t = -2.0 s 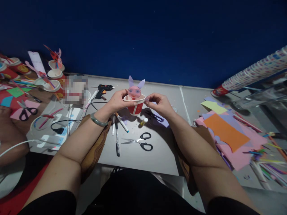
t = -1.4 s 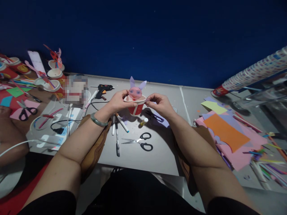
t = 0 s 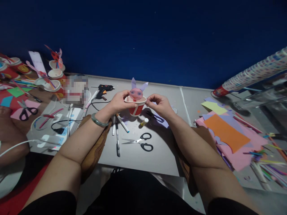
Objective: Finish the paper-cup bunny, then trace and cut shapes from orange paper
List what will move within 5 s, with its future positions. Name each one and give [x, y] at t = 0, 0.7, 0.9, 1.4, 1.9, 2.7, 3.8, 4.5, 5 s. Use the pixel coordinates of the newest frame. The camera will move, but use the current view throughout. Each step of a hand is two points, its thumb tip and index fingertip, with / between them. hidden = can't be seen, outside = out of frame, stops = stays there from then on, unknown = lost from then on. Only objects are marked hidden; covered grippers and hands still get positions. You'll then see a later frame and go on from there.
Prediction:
red paper-cup bunny: [136, 102] [135, 99] [136, 96] [131, 82] [125, 78] [122, 78] [125, 78] stops
left hand: [137, 106]/[136, 97] [138, 106]/[134, 89] [138, 103]/[130, 84] [111, 78]/[110, 78] [115, 82]/[111, 77] [115, 83]/[112, 77] [126, 93]/[124, 83] [130, 95]/[128, 88] [130, 96]/[129, 88]
right hand: [142, 101]/[146, 103] [142, 101]/[141, 104] [142, 101]/[142, 103] [137, 82]/[136, 84] [130, 78]/[129, 79] [136, 82]/[134, 83] [128, 82]/[132, 72] [125, 82]/[128, 75] [125, 83]/[130, 72]

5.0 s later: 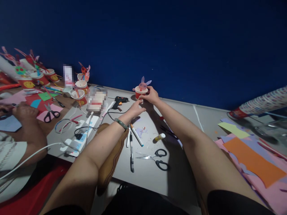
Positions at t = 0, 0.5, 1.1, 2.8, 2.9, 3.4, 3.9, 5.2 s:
orange paper sheet: [256, 161] [256, 161] [256, 161] [256, 161] [256, 161] [256, 161] [243, 152] [210, 134]
yellow glue stick with white cap: [159, 138] [159, 138] [159, 138] [159, 138] [159, 138] [159, 137] [152, 121] [147, 116]
left hand: [145, 109]/[144, 102] [143, 110]/[143, 104] [144, 113]/[144, 109] [147, 127]/[153, 120] [150, 135]/[158, 123] [162, 144]/[163, 137] [154, 126]/[155, 123] [152, 105]/[147, 98]
right hand: [139, 97]/[145, 88] [183, 98]/[190, 105] [244, 210]/outside [210, 175]/[202, 164] [193, 159]/[185, 152] [172, 124]/[169, 122] [240, 140]/[251, 143] [214, 133]/[219, 132]

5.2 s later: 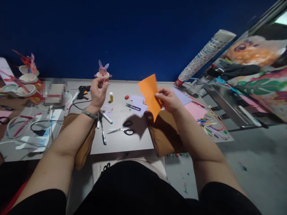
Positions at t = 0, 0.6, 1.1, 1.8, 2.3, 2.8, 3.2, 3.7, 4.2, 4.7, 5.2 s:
orange paper sheet: [150, 96] [132, 115] [130, 110] [130, 113] [131, 114] [131, 114] [132, 118] [132, 118] [132, 118] stops
small tape roll: [147, 100] [147, 100] [147, 100] [147, 100] [146, 100] [138, 96] [123, 108] [121, 104] [122, 104] [121, 103] [124, 105]
left hand: [109, 84]/[106, 80] [128, 109]/[126, 112] [124, 128]/[126, 130] [134, 135]/[128, 121] [134, 137]/[128, 121] [133, 137]/[128, 120] [133, 137]/[128, 120] [134, 139]/[129, 123] [134, 139]/[128, 123] [134, 138]/[129, 124] [128, 130]/[124, 123]
right hand: [154, 95]/[158, 94] [129, 109]/[128, 110] [134, 104]/[131, 106] [129, 109]/[127, 110] [149, 103]/[146, 99] [136, 101]/[135, 94] [123, 113]/[120, 106] [122, 109]/[120, 105] [121, 106]/[122, 105] [121, 106]/[121, 105] [124, 109]/[123, 104]

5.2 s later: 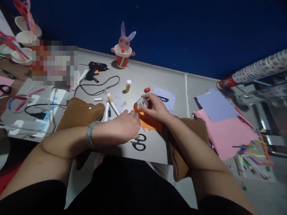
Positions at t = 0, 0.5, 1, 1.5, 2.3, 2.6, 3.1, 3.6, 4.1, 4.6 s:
orange paper sheet: [148, 120] [147, 119] [148, 121] [145, 115] [146, 112] [145, 114] [143, 119] [142, 119] [143, 119] [145, 119]
small tape roll: [143, 103] [150, 99] [147, 100] [149, 101] [157, 91] [145, 99] [138, 107] [136, 108] [137, 108] [140, 110]
left hand: [140, 135]/[135, 123] [143, 147]/[144, 129] [143, 139]/[140, 122] [144, 144]/[144, 126] [141, 140]/[136, 121] [142, 141]/[137, 122] [140, 143]/[135, 123] [140, 143]/[136, 122] [140, 144]/[136, 123] [140, 146]/[136, 125]
right hand: [140, 107]/[140, 99] [146, 104]/[148, 93] [144, 104]/[141, 95] [145, 103]/[144, 97] [154, 92]/[156, 85] [141, 103]/[143, 93] [136, 112]/[134, 99] [137, 113]/[134, 97] [138, 113]/[134, 97] [143, 115]/[138, 99]

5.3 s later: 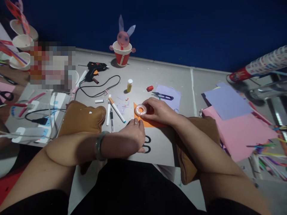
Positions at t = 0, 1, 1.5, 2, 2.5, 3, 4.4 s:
left hand: [145, 150]/[139, 128] [144, 149]/[140, 127] [143, 149]/[139, 126] [144, 149]/[140, 127] [144, 149]/[139, 127] [147, 144]/[139, 127] [136, 120]/[138, 118]
right hand: [141, 114]/[143, 109] [142, 113]/[143, 107] [141, 113]/[143, 108] [140, 113]/[143, 108] [140, 114]/[143, 108] [140, 114]/[142, 108] [147, 129]/[148, 129]

